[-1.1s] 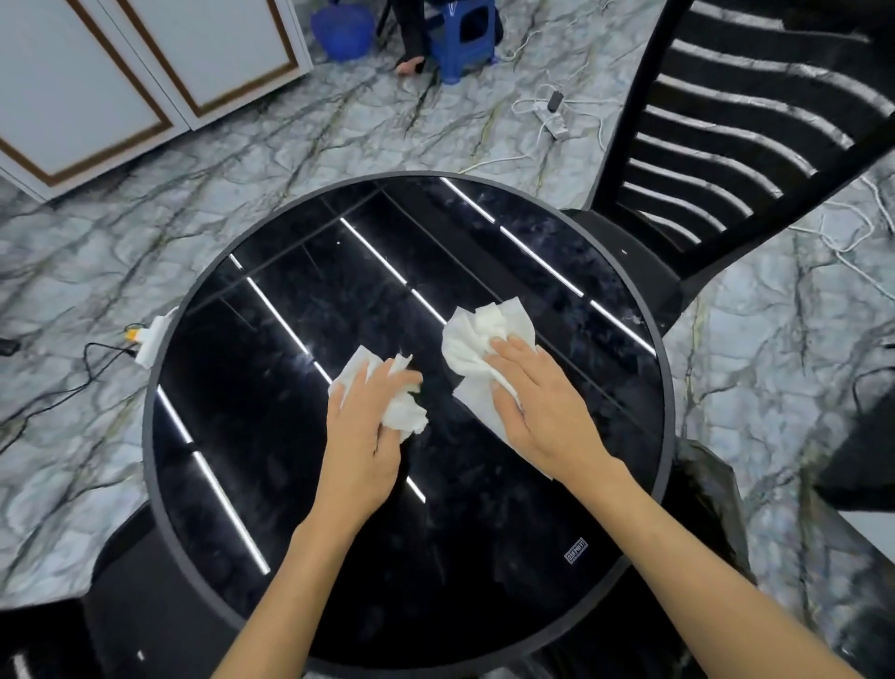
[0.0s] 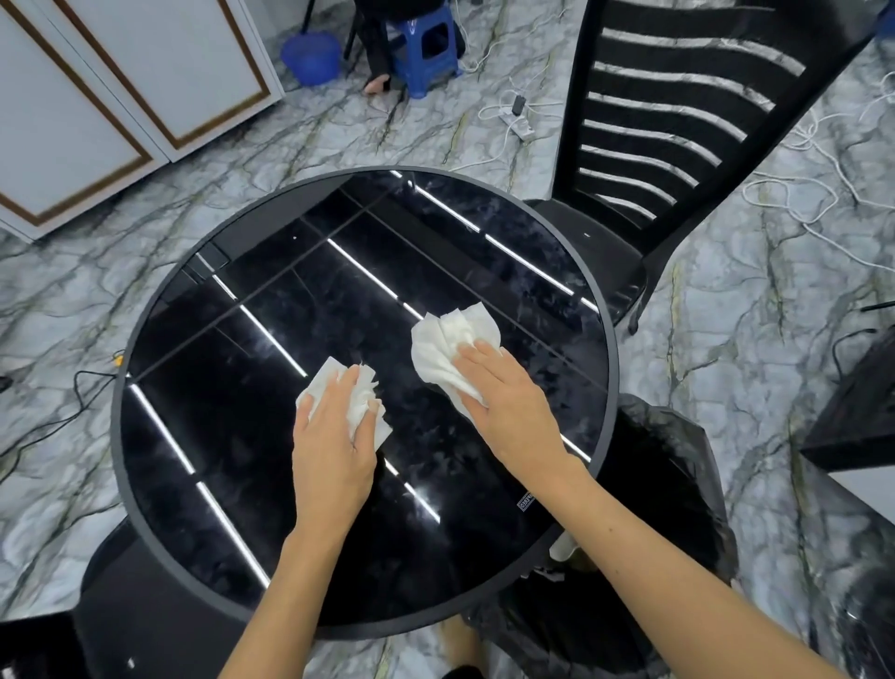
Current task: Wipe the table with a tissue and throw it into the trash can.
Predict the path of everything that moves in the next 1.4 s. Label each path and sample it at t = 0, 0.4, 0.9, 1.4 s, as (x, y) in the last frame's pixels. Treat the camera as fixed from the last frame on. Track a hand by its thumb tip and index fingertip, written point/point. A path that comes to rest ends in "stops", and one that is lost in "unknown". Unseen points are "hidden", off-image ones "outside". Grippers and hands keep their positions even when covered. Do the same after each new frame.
smaller crumpled white tissue: (345, 402) (388, 425) (623, 530) (620, 526)
larger crumpled white tissue: (453, 350) (499, 376) (718, 461) (677, 504)
left hand: (371, 403)/(369, 369) (414, 422)/(424, 390) (661, 524)/(674, 482) (630, 525)/(630, 498)
right hand: (466, 394)/(459, 362) (514, 404)/(505, 393) (724, 495)/(717, 462) (684, 524)/(679, 513)

